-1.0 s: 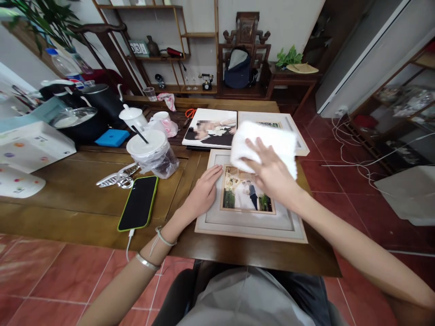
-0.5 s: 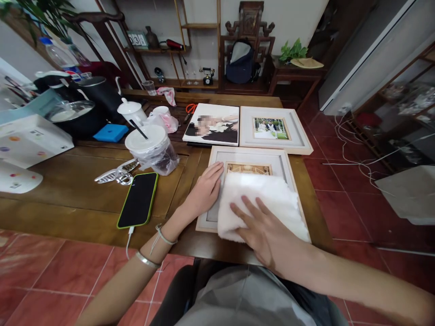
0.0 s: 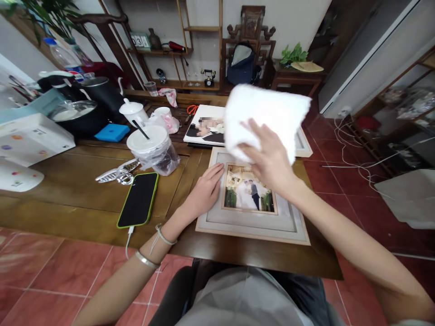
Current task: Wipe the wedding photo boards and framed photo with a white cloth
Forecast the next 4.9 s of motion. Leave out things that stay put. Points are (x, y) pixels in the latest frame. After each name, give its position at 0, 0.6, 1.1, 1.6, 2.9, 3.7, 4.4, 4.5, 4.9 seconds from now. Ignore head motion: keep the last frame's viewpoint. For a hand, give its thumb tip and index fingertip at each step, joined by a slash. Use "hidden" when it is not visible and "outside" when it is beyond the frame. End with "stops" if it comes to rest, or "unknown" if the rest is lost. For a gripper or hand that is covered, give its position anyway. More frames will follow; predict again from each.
white cloth: (264, 122) (272, 159) (303, 145) (289, 190) (301, 206) (243, 203) (342, 121) (366, 102) (275, 155)
left hand: (220, 181)/(230, 168) (220, 182)/(229, 168) (220, 182)/(230, 169) (220, 182)/(230, 169) (217, 182)/(230, 169) (225, 190)/(233, 175) (218, 181)/(229, 168) stops
right hand: (255, 158)/(234, 146) (269, 175)/(247, 168) (298, 165)/(281, 148) (283, 217)/(262, 199) (312, 242)/(293, 247) (219, 230)/(219, 223) unknown

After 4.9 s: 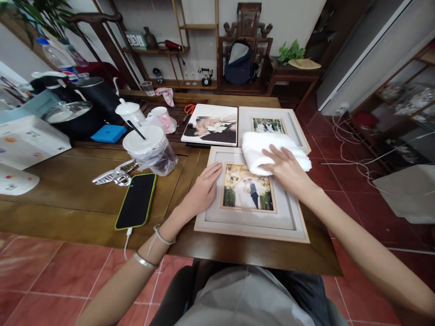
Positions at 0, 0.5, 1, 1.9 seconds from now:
white cloth: (273, 152) (279, 192) (294, 135) (274, 193)
right hand: (277, 167)/(260, 166) (286, 216)/(259, 206) (291, 163)/(279, 156) (293, 217)/(257, 213)

